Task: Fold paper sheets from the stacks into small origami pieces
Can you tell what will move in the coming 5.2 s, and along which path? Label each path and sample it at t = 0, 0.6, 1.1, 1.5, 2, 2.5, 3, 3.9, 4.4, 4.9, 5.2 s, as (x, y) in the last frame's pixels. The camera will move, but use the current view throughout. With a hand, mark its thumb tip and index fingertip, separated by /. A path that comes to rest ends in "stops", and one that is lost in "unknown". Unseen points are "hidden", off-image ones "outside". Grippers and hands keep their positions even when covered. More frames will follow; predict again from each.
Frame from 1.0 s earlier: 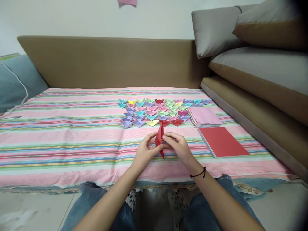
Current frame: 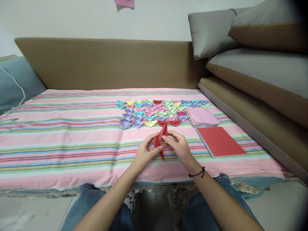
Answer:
red folded origami paper: (161, 139) (160, 138) (157, 135) (158, 137) (159, 137) (159, 137) (159, 137) (171, 144) (170, 144) (167, 137) (166, 138)
left hand: (164, 146)/(161, 134) (163, 145)/(161, 133) (158, 143)/(154, 131) (161, 145)/(156, 133) (162, 143)/(155, 133) (163, 144)/(156, 133) (162, 144)/(156, 133) (160, 146)/(159, 136) (159, 145)/(159, 145) (158, 141)/(156, 139) (160, 143)/(159, 140)
right hand: (163, 137)/(161, 133) (165, 135)/(162, 132) (160, 139)/(160, 140) (160, 141)/(160, 145) (161, 139)/(160, 140) (161, 140)/(162, 141) (161, 139)/(163, 140) (165, 140)/(163, 136) (164, 141)/(162, 142) (165, 138)/(164, 135) (167, 136)/(165, 136)

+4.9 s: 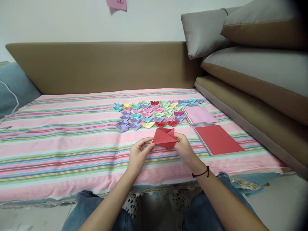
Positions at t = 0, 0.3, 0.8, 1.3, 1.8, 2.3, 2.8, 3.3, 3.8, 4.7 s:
red folded origami paper: (165, 139) (164, 140) (160, 140) (160, 148) (159, 151) (159, 154) (160, 155) (160, 151) (160, 149) (154, 144)
left hand: (156, 143)/(154, 141) (158, 145)/(157, 142) (157, 145)/(156, 144) (160, 149)/(155, 142) (158, 148)/(158, 140) (158, 148)/(157, 141) (155, 145)/(149, 139) (155, 146)/(154, 142) (155, 145)/(153, 141) (148, 142)/(140, 136)
right hand: (163, 140)/(162, 137) (165, 138)/(163, 138) (167, 135)/(164, 136) (165, 140)/(165, 140) (164, 143)/(162, 142) (163, 148)/(160, 147) (157, 152)/(159, 138) (158, 150)/(160, 138) (158, 147)/(162, 136) (164, 144)/(170, 135)

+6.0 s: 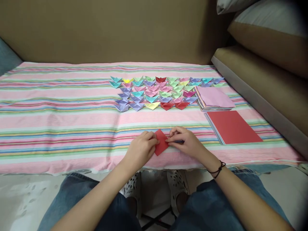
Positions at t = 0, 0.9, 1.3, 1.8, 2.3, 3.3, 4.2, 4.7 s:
left hand: (156, 145)/(159, 146) (157, 149)/(158, 148) (156, 149)/(161, 140) (152, 154)/(166, 144) (151, 155)/(165, 144) (164, 147)/(167, 133) (171, 171)/(171, 142) (165, 174)/(161, 152)
right hand: (168, 142)/(165, 143) (157, 156)/(165, 141) (170, 146)/(165, 143) (173, 146)/(165, 140) (166, 140)/(160, 133) (176, 132)/(171, 131) (169, 141)/(165, 144) (165, 140)/(159, 136)

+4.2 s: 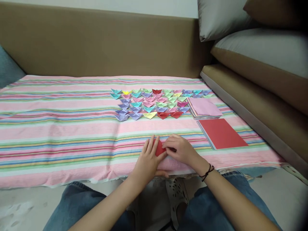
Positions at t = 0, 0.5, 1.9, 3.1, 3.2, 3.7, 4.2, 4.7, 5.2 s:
red folded origami paper: (160, 148) (155, 147) (156, 144) (159, 140) (160, 140) (163, 147) (164, 148) (161, 142) (163, 148)
left hand: (170, 178)/(169, 149) (164, 181)/(160, 159) (158, 146)/(147, 137) (150, 141)/(140, 133) (151, 143)/(141, 135) (160, 159)/(165, 145) (162, 152)/(163, 138) (159, 149)/(156, 136) (158, 155)/(160, 144)
right hand: (166, 148)/(164, 151) (163, 147)/(158, 144) (160, 148)/(158, 146) (169, 139)/(168, 141) (170, 137)/(170, 140) (169, 137)/(170, 140) (163, 145)/(164, 147) (169, 140)/(170, 138) (172, 153)/(168, 142)

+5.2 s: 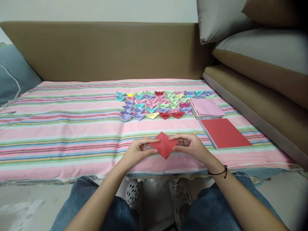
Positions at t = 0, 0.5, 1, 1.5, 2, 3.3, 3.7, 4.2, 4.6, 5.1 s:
red folded origami paper: (164, 145) (165, 153) (167, 152) (166, 152) (166, 151) (169, 153) stops
left hand: (159, 151)/(161, 142) (160, 160)/(161, 154) (166, 161)/(167, 158) (163, 154)/(161, 154) (157, 154)/(162, 148) (175, 172)/(168, 150) (174, 170)/(171, 150) stops
right hand: (172, 150)/(169, 140) (173, 156)/(169, 150) (174, 157)/(170, 151) (170, 151)/(172, 153) (171, 148)/(173, 152) (172, 148)/(169, 142) (173, 148)/(171, 145) (173, 148)/(172, 145) (177, 145)/(174, 142) (174, 148)/(171, 145)

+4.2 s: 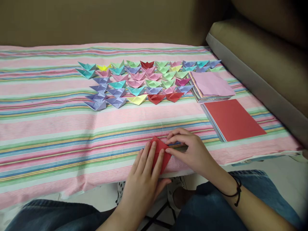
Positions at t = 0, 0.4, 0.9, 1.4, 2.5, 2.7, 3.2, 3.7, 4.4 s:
left hand: (170, 177)/(164, 150) (170, 178)/(166, 152) (171, 177)/(165, 151) (169, 174)/(166, 150) (168, 174)/(166, 151) (169, 175)/(164, 152) (159, 180)/(150, 155) (143, 164)/(142, 157) (149, 160)/(146, 151)
right hand: (166, 148)/(165, 145) (173, 143)/(169, 141) (168, 149)/(165, 145) (168, 148)/(166, 147) (167, 145)/(155, 143) (167, 145)/(155, 142) (168, 145)/(154, 143) (166, 149)/(156, 142) (162, 157)/(159, 133)

